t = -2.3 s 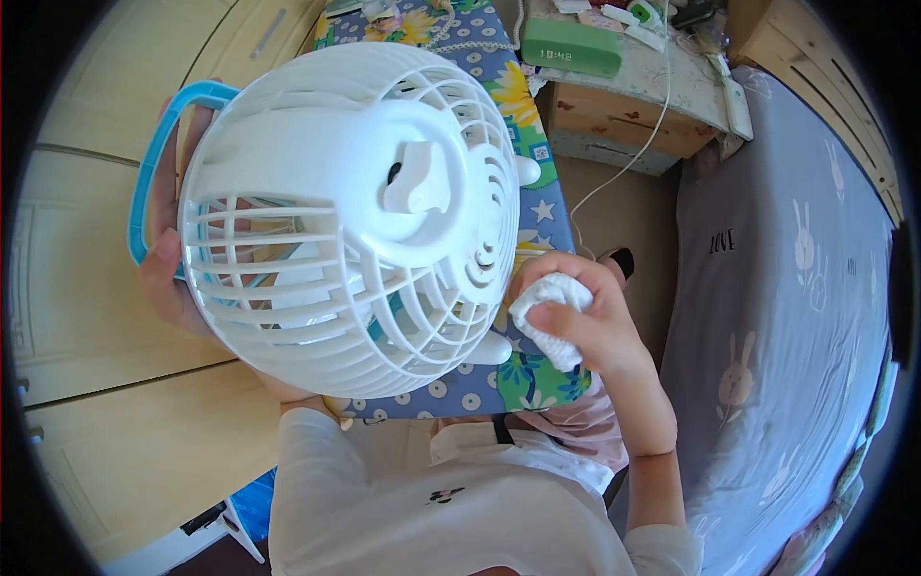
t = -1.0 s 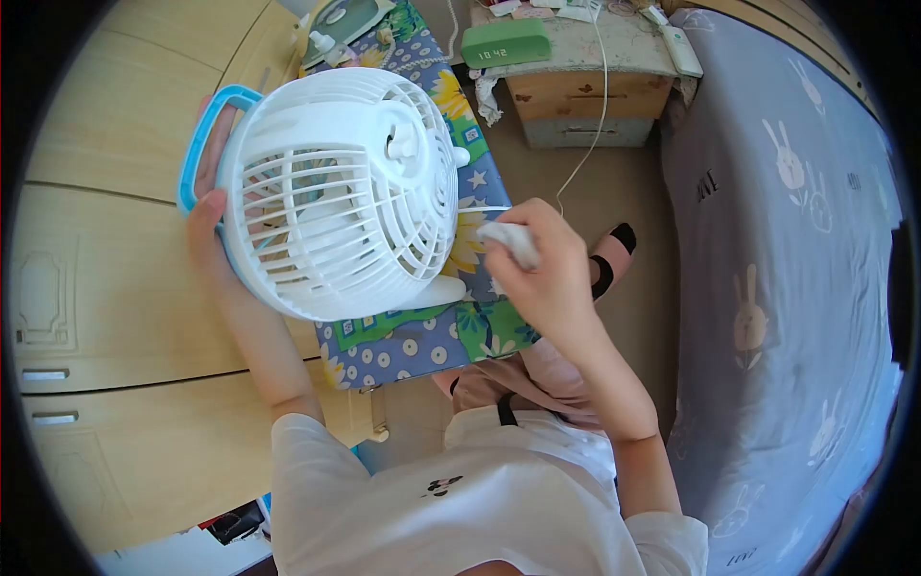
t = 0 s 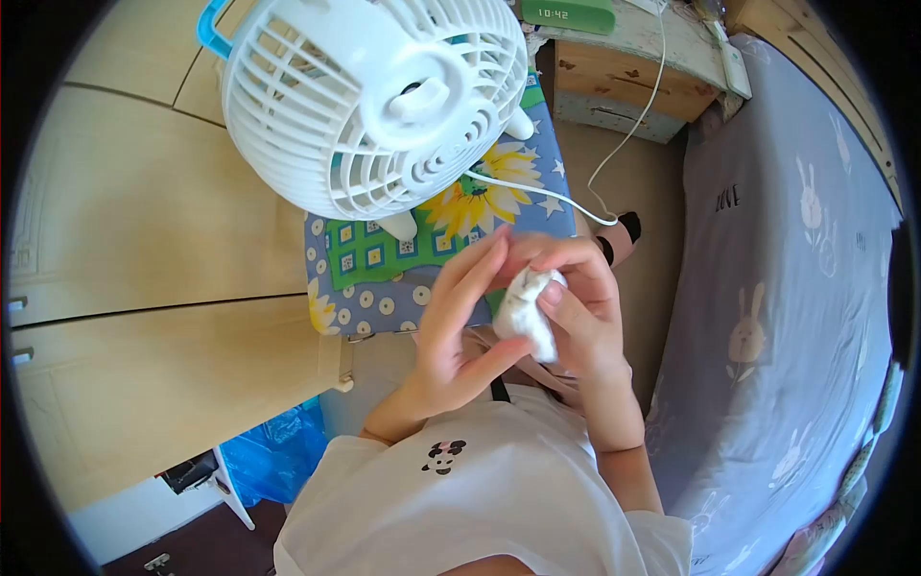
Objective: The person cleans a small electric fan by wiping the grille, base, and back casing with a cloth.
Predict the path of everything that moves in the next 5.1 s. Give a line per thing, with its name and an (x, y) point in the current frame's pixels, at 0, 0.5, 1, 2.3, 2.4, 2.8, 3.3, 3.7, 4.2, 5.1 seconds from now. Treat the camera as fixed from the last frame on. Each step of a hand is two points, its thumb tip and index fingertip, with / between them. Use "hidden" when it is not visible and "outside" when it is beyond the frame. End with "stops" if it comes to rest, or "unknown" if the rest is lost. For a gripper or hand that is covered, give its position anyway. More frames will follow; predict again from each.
white cleaning cloth: (527, 312) (538, 306) (548, 279) (563, 322) (568, 321) (577, 312) (578, 302) (554, 292) (565, 275) (517, 249)
left hand: (520, 329)/(509, 269) (527, 321)/(506, 279) (536, 314)/(519, 287) (498, 301)/(530, 289) (501, 305)/(533, 284) (529, 303)/(518, 226) (571, 336)/(585, 251) (493, 262)/(574, 224) (517, 267)/(570, 228) (431, 265)/(425, 237)
right hand: (543, 299)/(533, 264) (568, 309)/(591, 261) (557, 312)/(602, 248) (620, 330)/(601, 328) (625, 332)/(607, 329) (640, 315)/(632, 295) (573, 323)/(597, 302) (592, 361)/(622, 297) (609, 309)/(623, 288) (587, 257)/(609, 193)

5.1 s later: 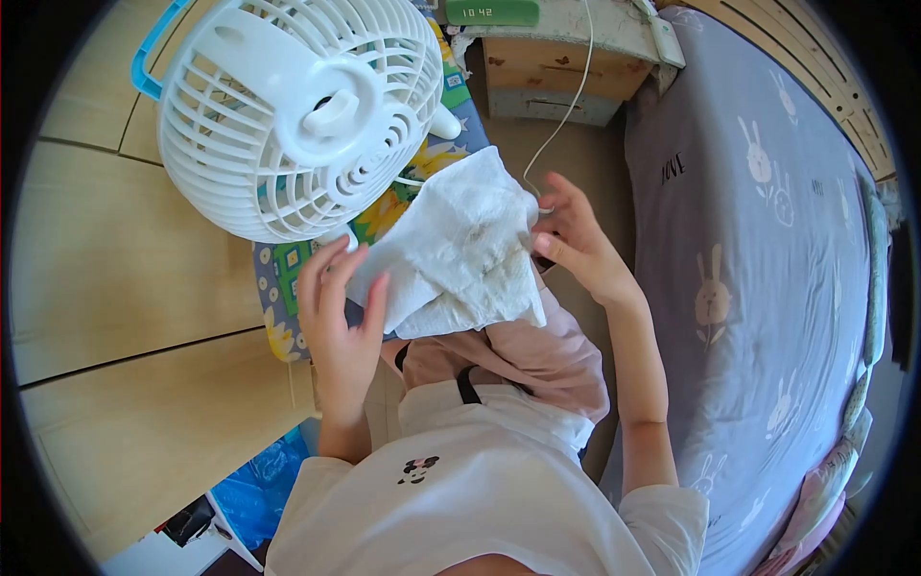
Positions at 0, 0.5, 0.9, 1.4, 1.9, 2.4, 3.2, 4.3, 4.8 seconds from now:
white cleaning cloth: (458, 248) (470, 245) (506, 285) (500, 350) (457, 274) (479, 269) (499, 286) (521, 292) (522, 266)
left hand: (375, 276)/(364, 249) (413, 232)/(417, 200) (395, 297)/(402, 264) (371, 328)/(367, 316) (407, 317)/(398, 292) (459, 339)/(460, 332) (487, 315)/(496, 267) (473, 320)/(475, 262) (457, 278)/(469, 251)
right hand: (530, 245)/(546, 179) (509, 353)/(496, 337) (600, 325)/(622, 288) (631, 305)/(642, 298) (560, 243)/(568, 221) (548, 272)/(561, 259) (547, 327)/(552, 254) (554, 312)/(580, 264) (583, 270)/(584, 236)

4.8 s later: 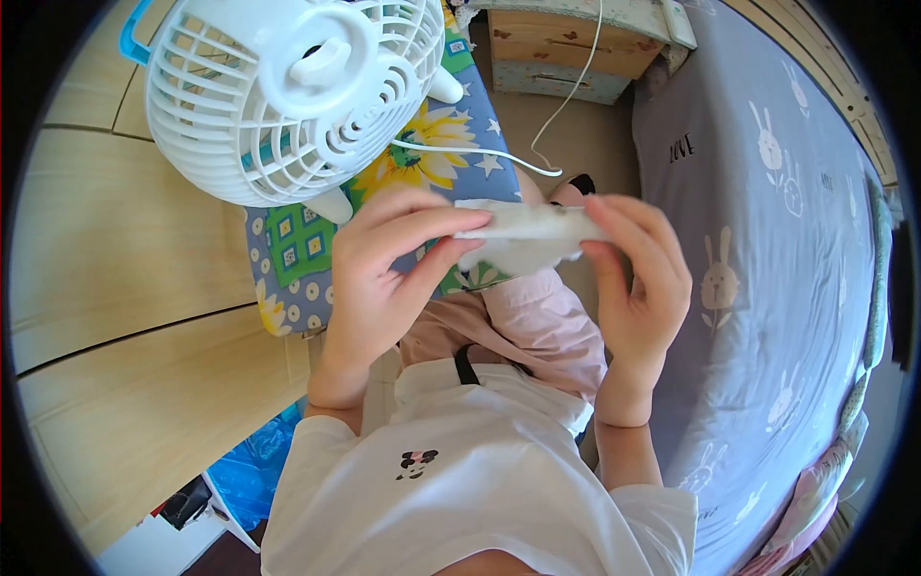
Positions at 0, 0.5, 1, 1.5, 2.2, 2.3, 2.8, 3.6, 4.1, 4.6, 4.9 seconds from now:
small white electric fan with blue handle: (294, 75) (294, 75) (294, 75) (294, 75) (294, 75) (294, 75) (294, 75) (294, 75) (290, 118) (279, 106) (271, 106)
white cleaning cloth: (527, 232) (541, 193) (534, 200) (519, 227) (519, 256) (516, 254) (505, 295) (459, 249) (447, 241) (435, 226) (428, 235)
left hand: (456, 244)/(469, 215) (489, 164)/(491, 129) (448, 193)/(475, 158) (434, 192)/(472, 184) (480, 267)/(475, 209) (481, 267)/(475, 211) (474, 298)/(475, 266) (169, 198)/(122, 166) (164, 220)/(160, 176) (123, 80)/(144, 16) (136, 87)/(144, 18)
right hand: (592, 240)/(594, 201) (607, 126)/(593, 70) (598, 144)/(586, 89) (565, 217)/(564, 198) (554, 285)/(556, 212) (553, 287)/(555, 220) (560, 338)/(551, 301) (443, 258)/(434, 227) (421, 249)/(425, 215) (395, 234)/(408, 209) (393, 208)/(421, 217)

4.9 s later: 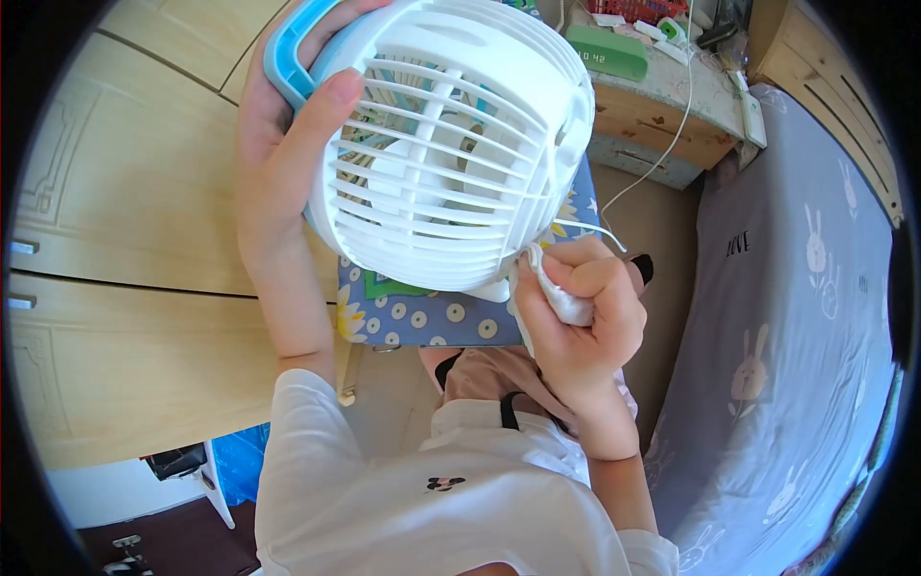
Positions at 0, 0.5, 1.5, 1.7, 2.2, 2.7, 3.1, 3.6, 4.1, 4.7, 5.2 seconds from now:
small white electric fan with blue handle: (443, 143) (447, 144) (445, 147) (445, 148) (439, 147) (444, 146) (444, 139) (425, 150) (422, 149) (424, 136) (422, 137)
white cleaning cloth: (554, 294) (552, 295) (551, 314) (550, 303) (532, 305) (548, 309) (594, 295) (586, 261) (578, 251) (608, 272) (548, 256)
left hand: (359, 74)/outside (356, 78)/(347, 9) (355, 78)/(350, 4) (357, 73)/(344, 3) (356, 78)/(340, 5) (345, 72)/(351, 4) (347, 69)/outside (330, 84)/(313, 13) (333, 80)/(301, 11) (325, 72)/(301, 4) (324, 75)/(299, 5)
right hand: (524, 263)/(550, 277) (525, 278)/(543, 277) (516, 289)/(542, 290) (512, 274)/(542, 268) (499, 274)/(528, 272) (541, 315)/(536, 283) (554, 260)/(583, 248) (531, 223)/(549, 216) (529, 208)/(553, 229) (565, 238)/(581, 223) (513, 210)/(538, 222)

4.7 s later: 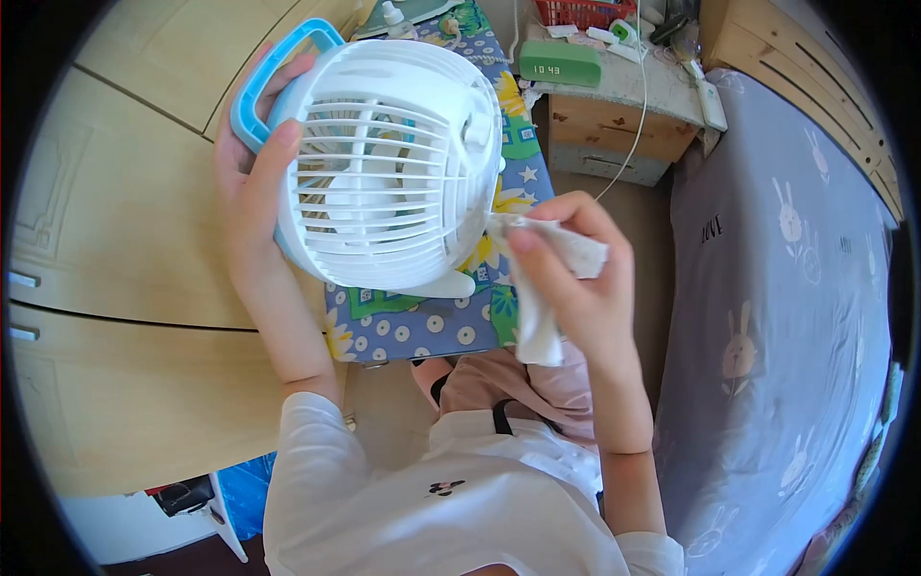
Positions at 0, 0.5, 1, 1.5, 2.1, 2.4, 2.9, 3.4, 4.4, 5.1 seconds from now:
small white electric fan with blue handle: (384, 164) (383, 165) (392, 165) (400, 157) (402, 157) (401, 157) (407, 157) (402, 154) (401, 156) (397, 146)
white cleaning cloth: (555, 262) (499, 255) (500, 258) (523, 246) (510, 245) (602, 222) (513, 268) (509, 254) (498, 267) (496, 259)
left hand: (295, 118)/(271, 56) (295, 121)/(270, 58) (299, 119)/(278, 52) (302, 112)/(288, 43) (307, 108)/(290, 42) (305, 108)/(291, 44) (305, 109)/(295, 43) (309, 104)/(294, 42) (302, 104)/(300, 43) (303, 101)/(291, 41)
right hand: (512, 237)/(526, 222) (463, 219)/(486, 226) (471, 239)/(491, 239) (483, 224)/(502, 217) (487, 224)/(488, 214) (556, 222)/(560, 209) (482, 258)/(496, 242) (486, 240)/(506, 233) (487, 263)/(491, 242) (482, 242)/(479, 235)

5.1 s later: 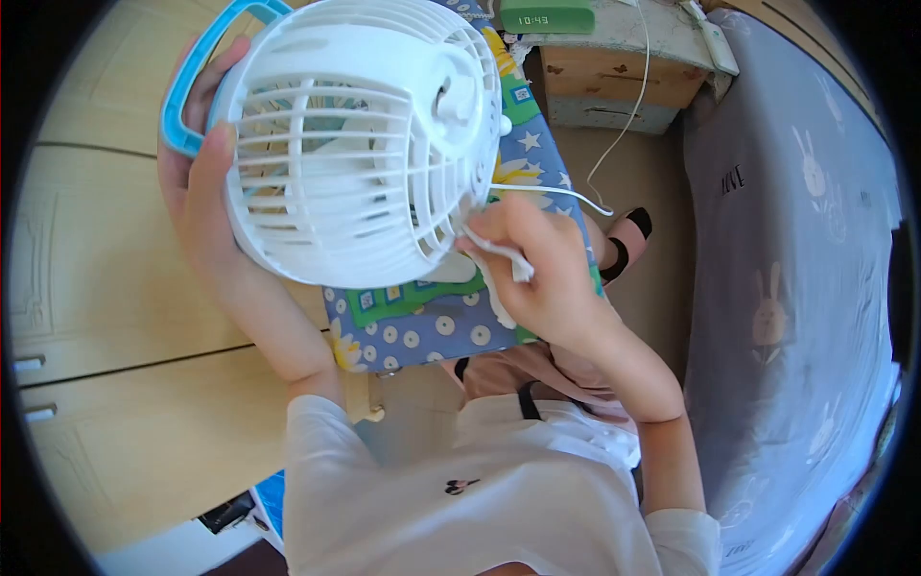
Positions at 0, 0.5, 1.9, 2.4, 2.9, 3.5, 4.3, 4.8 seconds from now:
small white electric fan with blue handle: (360, 141) (355, 139) (351, 143) (353, 146) (353, 145) (358, 141) (346, 138) (331, 138)
white cleaning cloth: (502, 259) (572, 271) (546, 255) (500, 276) (487, 289) (486, 287) (573, 264) (472, 246)
left hand: (226, 122)/(209, 51) (222, 122)/(220, 55) (225, 119)/(215, 49) (221, 119)/(216, 51) (220, 121)/(217, 53) (226, 121)/(215, 51) (194, 114)/(212, 65) (177, 130)/(210, 79)
right hand: (484, 238)/(478, 235) (552, 279)/(555, 246) (517, 260)/(527, 238) (472, 271)/(482, 246) (457, 266)/(463, 251) (472, 272)/(467, 263) (542, 262)/(556, 239) (465, 240)/(452, 209)

